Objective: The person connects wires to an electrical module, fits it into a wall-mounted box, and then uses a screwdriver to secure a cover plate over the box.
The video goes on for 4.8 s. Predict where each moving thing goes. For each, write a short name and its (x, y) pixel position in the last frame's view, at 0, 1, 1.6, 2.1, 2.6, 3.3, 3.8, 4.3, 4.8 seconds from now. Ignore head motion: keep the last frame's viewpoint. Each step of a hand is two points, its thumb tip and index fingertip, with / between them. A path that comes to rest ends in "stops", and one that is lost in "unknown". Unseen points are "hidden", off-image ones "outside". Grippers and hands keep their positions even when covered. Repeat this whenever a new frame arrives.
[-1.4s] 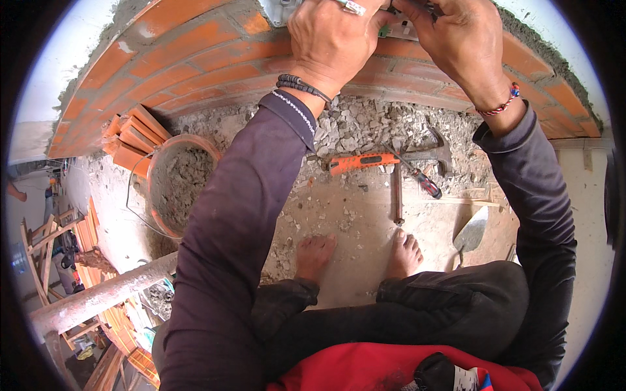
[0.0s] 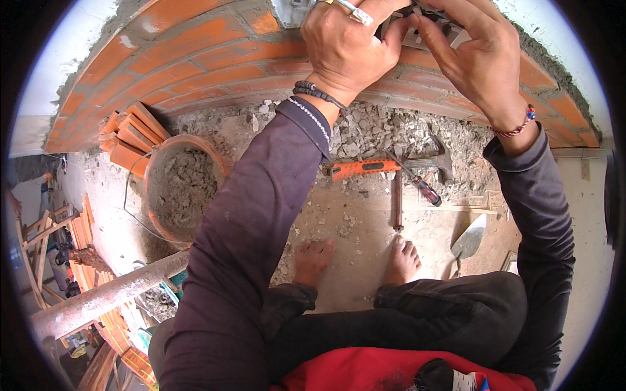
white electrical module with green connectors: (416, 29) (419, 31) (420, 37) (386, 34) (393, 33) (393, 34) (398, 33) (401, 29) (403, 29)
left hand: (400, 11)/outside (393, 26)/(405, 9) (381, 35)/(411, 5) (373, 29)/(413, 7) (373, 22)/(403, 5) (378, 18)/(400, 4) (379, 35)/(402, 2) (396, 53)/(407, 42) (391, 58)/(405, 41)
right hand: (429, 14)/outside (430, 18)/(437, 8) (421, 52)/(425, 36) (393, 20)/(405, 21) (403, 22)/(409, 30) (402, 20)/(403, 26) (411, 20)/(406, 26) (406, 24)/(409, 30) (404, 29)/(410, 29)

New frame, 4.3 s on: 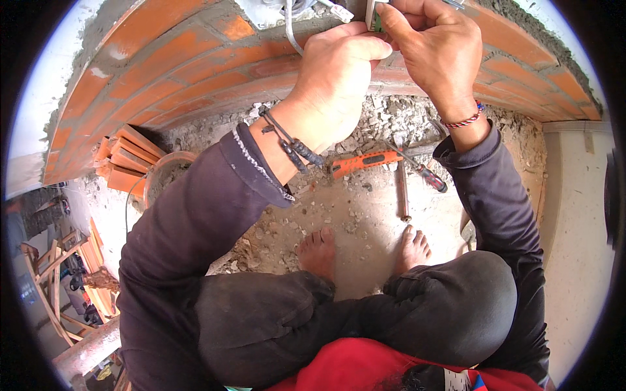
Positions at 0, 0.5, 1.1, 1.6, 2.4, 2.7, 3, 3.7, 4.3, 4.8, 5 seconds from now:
white electrical module with green connectors: (386, 15) (389, 14) (391, 11) (391, 11) (392, 13) (393, 12) (393, 9) (400, 10) (396, 11) (391, 17) (389, 20)
left hand: (384, 41)/(394, 28) (379, 47)/(392, 27) (382, 50)/(385, 29) (387, 50)/(391, 31) (390, 50)/(392, 42) (392, 53)/(394, 35) (391, 51)/(392, 35) (389, 62)/(397, 57) (392, 52)/(395, 43) (394, 54)/(395, 44) (393, 52)/(395, 35)
right hand: (391, 8)/(395, 14) (390, 14)/(397, 14) outside outside outside (421, 0)/outside (420, 10)/outside (401, 26)/(393, 14) (390, 28)/(391, 17) (405, 23)/(400, 8) (403, 25)/(397, 8)

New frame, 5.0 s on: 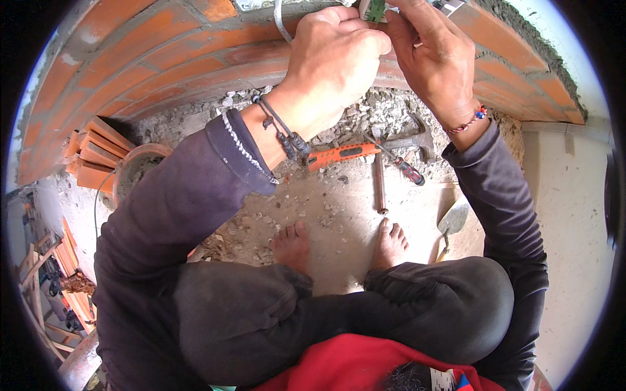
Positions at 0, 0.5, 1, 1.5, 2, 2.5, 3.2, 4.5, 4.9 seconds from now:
white electrical module with green connectors: (383, 9) (389, 4) (391, 2) (390, 5) (385, 7) (394, 9) (393, 1) (420, 14) (421, 13)
thin dark gray wire: hidden hidden hidden hidden hidden hidden outside (426, 1) (440, 6)
left hand: (385, 42)/(387, 25) (382, 41)/(371, 18) (384, 37)/outside (392, 35)/outside (385, 33)/(389, 28) (376, 18)/(384, 17) (372, 13)/outside outside outside
right hand: (398, 15)/outside (416, 15)/outside (411, 5)/outside (412, 3)/outside (413, 5)/outside (426, 26)/(431, 12) (445, 9)/(459, 10) (446, 13)/(455, 14) (451, 11)/(456, 13)

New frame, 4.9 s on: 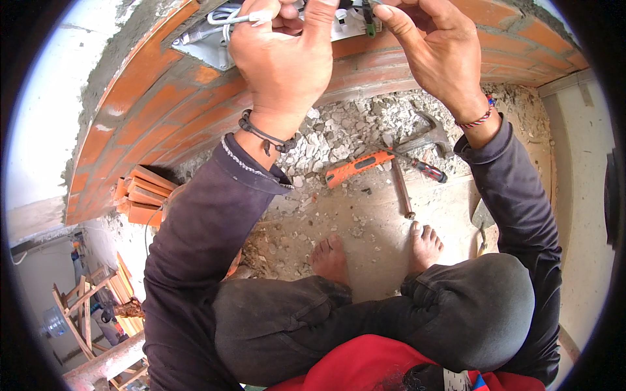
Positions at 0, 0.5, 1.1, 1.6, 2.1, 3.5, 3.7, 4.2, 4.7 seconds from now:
white electrical module with green connectors: (350, 22) (346, 22) (337, 26) (338, 26) (335, 26) (338, 28) (323, 21) (325, 30) (325, 33)
thin dark gray wire: (370, 4) (367, 7) (350, 10) (357, 17) hidden hidden hidden hidden hidden
left hand: outside outside outside (312, 3)/outside (314, 16)/outside (315, 52)/(296, 11) (311, 51)/(299, 9) (307, 56)/(305, 6) (314, 53)/(312, 5)
right hand: (375, 5)/(382, 4) (381, 2)/(387, 9) (366, 12)/(371, 18) (365, 26)/(372, 22) outside (400, 110)/(399, 103) (351, 53)/(346, 32) (344, 27)/outside (344, 26)/(338, 1)

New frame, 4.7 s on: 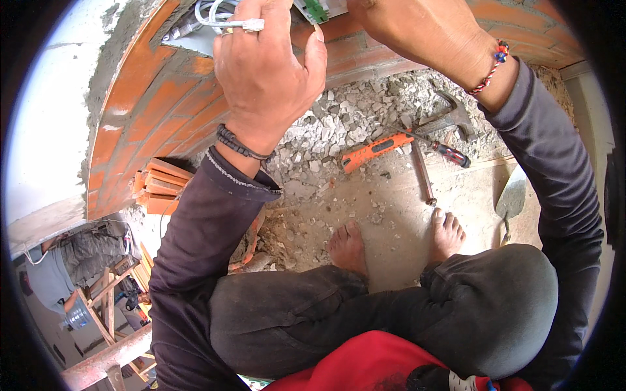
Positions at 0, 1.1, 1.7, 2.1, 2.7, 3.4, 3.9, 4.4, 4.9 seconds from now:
white electrical module with green connectors: (319, 9) outside outside outside outside outside outside stops
left hand: (311, 31)/outside (317, 38)/(283, 6) (325, 30)/outside (332, 38)/outside (335, 46)/outside (328, 30)/outside (330, 45)/outside (338, 40)/outside (327, 41)/outside
right hand: outside outside outside/(327, 8) (315, 6)/outside outside outside outside outside outside

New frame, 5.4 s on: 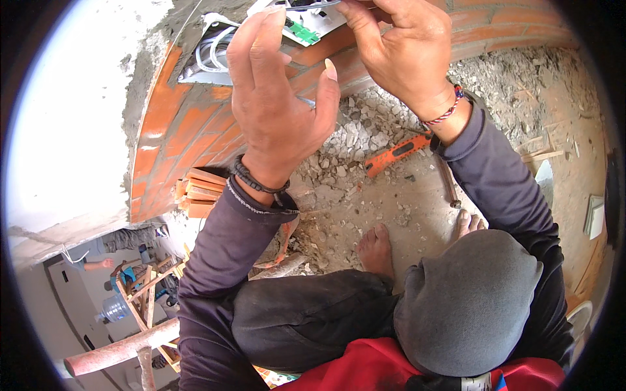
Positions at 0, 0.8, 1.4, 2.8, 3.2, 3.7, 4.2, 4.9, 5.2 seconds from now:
white electrical module with green connectors: (307, 20) (307, 19) (291, 18) (292, 12) (289, 13) (292, 11) stops
left hand: (326, 69)/(291, 5) (334, 71)/(300, 5) (335, 77)/(308, 3) (331, 64)/outside (334, 63)/outside (341, 63)/outside (350, 71)/(318, 2) (343, 71)/(307, 4) (350, 77)/(313, 6)
right hand: outside (339, 6)/outside (328, 11)/outside outside outside outside outside outside outside

